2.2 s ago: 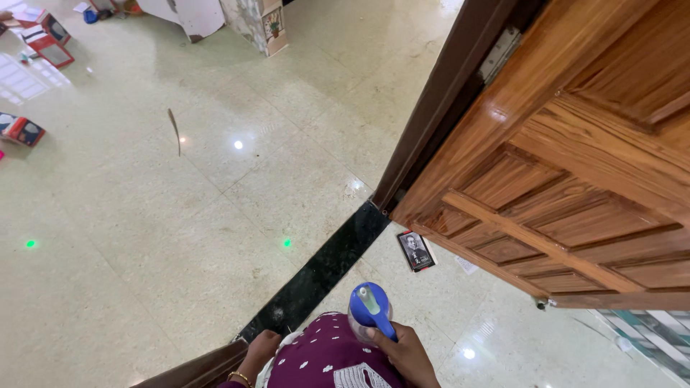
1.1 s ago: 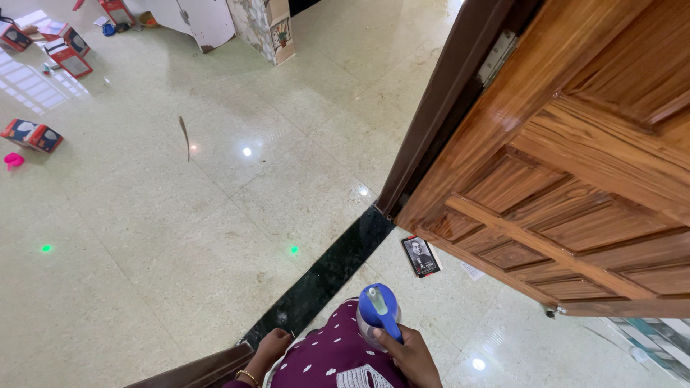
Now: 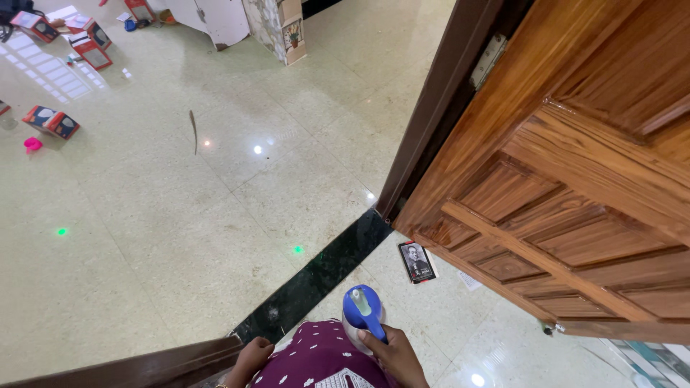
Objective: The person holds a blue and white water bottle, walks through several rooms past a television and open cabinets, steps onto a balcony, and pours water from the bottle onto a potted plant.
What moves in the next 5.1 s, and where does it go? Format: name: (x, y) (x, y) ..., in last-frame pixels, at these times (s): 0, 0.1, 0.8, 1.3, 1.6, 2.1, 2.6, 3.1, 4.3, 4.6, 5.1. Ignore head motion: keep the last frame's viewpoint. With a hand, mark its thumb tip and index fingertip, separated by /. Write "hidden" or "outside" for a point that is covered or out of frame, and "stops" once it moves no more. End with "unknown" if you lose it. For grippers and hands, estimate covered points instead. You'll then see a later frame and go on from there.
clear water bottle with blue lid and handle: (363, 316) (364, 315) (378, 307) (384, 300) (378, 289) (328, 265) (293, 243) (251, 237) (248, 183) (260, 169) (270, 152)
left hand: (277, 342)/(273, 342) (278, 344)/(273, 344) (275, 369)/(270, 372) (291, 347)/(286, 362) (284, 331)/(278, 338) (268, 321)/(267, 328) (245, 309)/(248, 310) (217, 313)/(224, 306) (228, 277)/(230, 274) (225, 266)/(231, 261) (227, 253)/(232, 250)
right hand: (361, 331)/(358, 339) (363, 331)/(362, 341) (378, 321)/(381, 333) (386, 313)/(389, 326) (380, 300)/(385, 313) (332, 274)/(336, 287) (294, 255)/(301, 268) (251, 249)/(259, 260) (251, 192)/(258, 201) (262, 177)/(269, 187) (273, 158)/(279, 169)

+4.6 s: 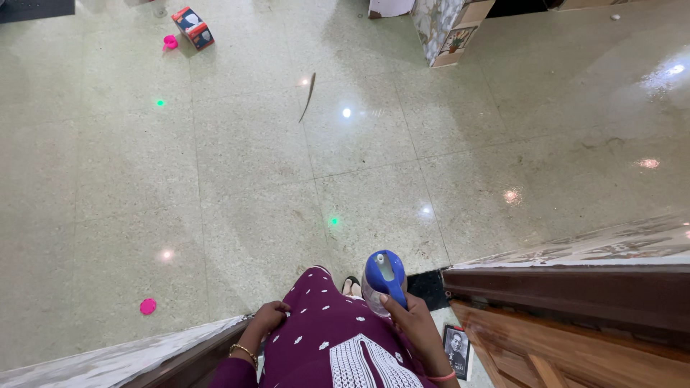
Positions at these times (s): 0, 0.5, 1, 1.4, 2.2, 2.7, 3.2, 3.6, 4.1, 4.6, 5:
clear water bottle with blue lid and handle: (384, 281) (403, 262) (412, 228) (402, 154) (396, 37) outside outside outside outside outside outside
left hand: (288, 314)/(295, 308) (295, 300)/(300, 294) (301, 266)/(302, 270) (323, 196)/(322, 201) (326, 127)/(325, 137) (352, 64)/(351, 73) (340, 31)/(336, 43) outside (314, 4)/(313, 19) outside outside
right hand: (383, 297)/(384, 310) (403, 276)/(402, 287) (412, 238)/(414, 252) (401, 164)/(401, 176) (398, 41)/(402, 53) outside outside outside outside outside outside

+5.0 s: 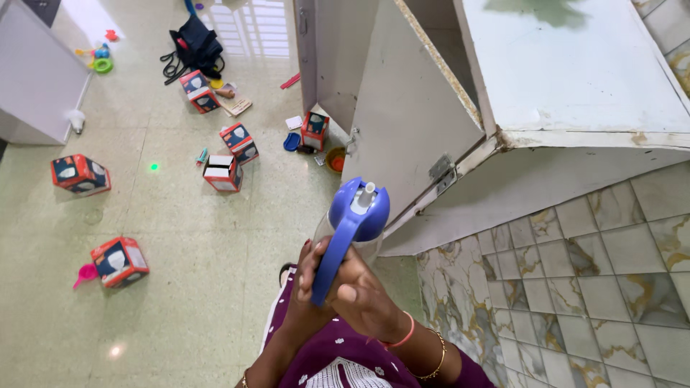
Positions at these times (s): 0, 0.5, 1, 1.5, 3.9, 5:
clear water bottle with blue lid and handle: (351, 228) (295, 120) (319, 79) (342, 24) outside outside
left hand: (348, 293)/(333, 259) (288, 168)/(282, 133) (292, 125)/(289, 56) (261, 47)/outside unknown
right hand: (345, 293)/(316, 253) (237, 130)/(220, 77) (317, 109)/(344, 87) (331, 43)/(339, 24) outside outside

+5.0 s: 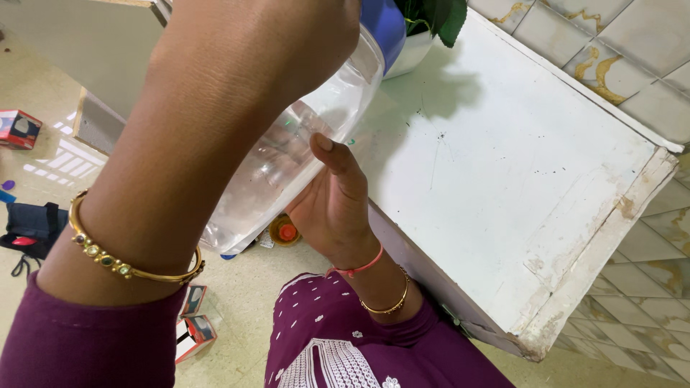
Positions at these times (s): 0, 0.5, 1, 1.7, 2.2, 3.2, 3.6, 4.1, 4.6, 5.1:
clear water bottle with blue lid and handle: (307, 140) (309, 140) (316, 138) (318, 146) (321, 144) (340, 126) (321, 136) (220, 202) (207, 294) (207, 356)
right hand: (322, 139)/(289, 103) (325, 136)/(285, 94) (326, 135)/(293, 89) (326, 137)/(294, 94) (333, 136)/(303, 92) (318, 149)/(291, 93) (290, 192)/(284, 118) (253, 273)/(227, 207) (254, 334)/(231, 310) (259, 380)/(244, 352)

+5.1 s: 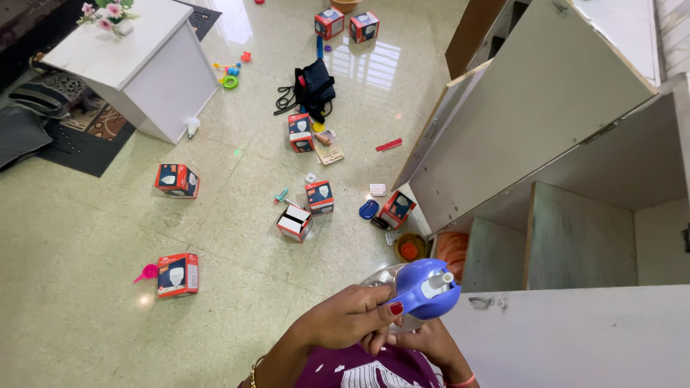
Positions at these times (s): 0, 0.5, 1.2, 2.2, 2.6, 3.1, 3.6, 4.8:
clear water bottle with blue lid and handle: (412, 294) (374, 296) (431, 213) (421, 117) (396, 71) (405, 37) outside outside
left hand: (398, 306)/(398, 325) (355, 307)/(358, 327) (426, 210)/(422, 233) (413, 91)/(407, 112) (387, 42)/(382, 66) (397, 11)/(391, 32) outside outside
right hand: (390, 338)/(393, 309) (365, 342)/(364, 311) (418, 253)/(417, 239) (411, 156)/(411, 139) (388, 109)/(392, 99) (393, 72)/(396, 64) (419, 29)/(427, 26) outside

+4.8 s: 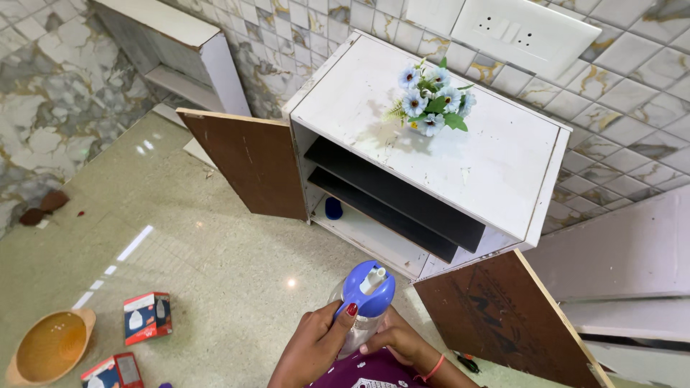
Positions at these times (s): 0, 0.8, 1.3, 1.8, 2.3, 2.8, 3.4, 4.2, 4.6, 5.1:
clear water bottle with blue lid and handle: (361, 303) (336, 161) (356, 95) (365, 93) (365, 97) stops
left hand: (353, 305)/(352, 328) (330, 161)/(336, 168) (373, 71)/(362, 88) (395, 70)/(382, 84) (407, 72)/(393, 85) (413, 76)/(395, 86) stops
right hand: (367, 350)/(355, 302) (334, 208)/(324, 183) (339, 127)/(348, 104) (351, 115)/(368, 101) (354, 109)/(372, 104) (357, 106)/(370, 105) (355, 115)/(359, 112) (354, 117)/(358, 110) (355, 116)/(356, 110) (356, 108)/(358, 103)

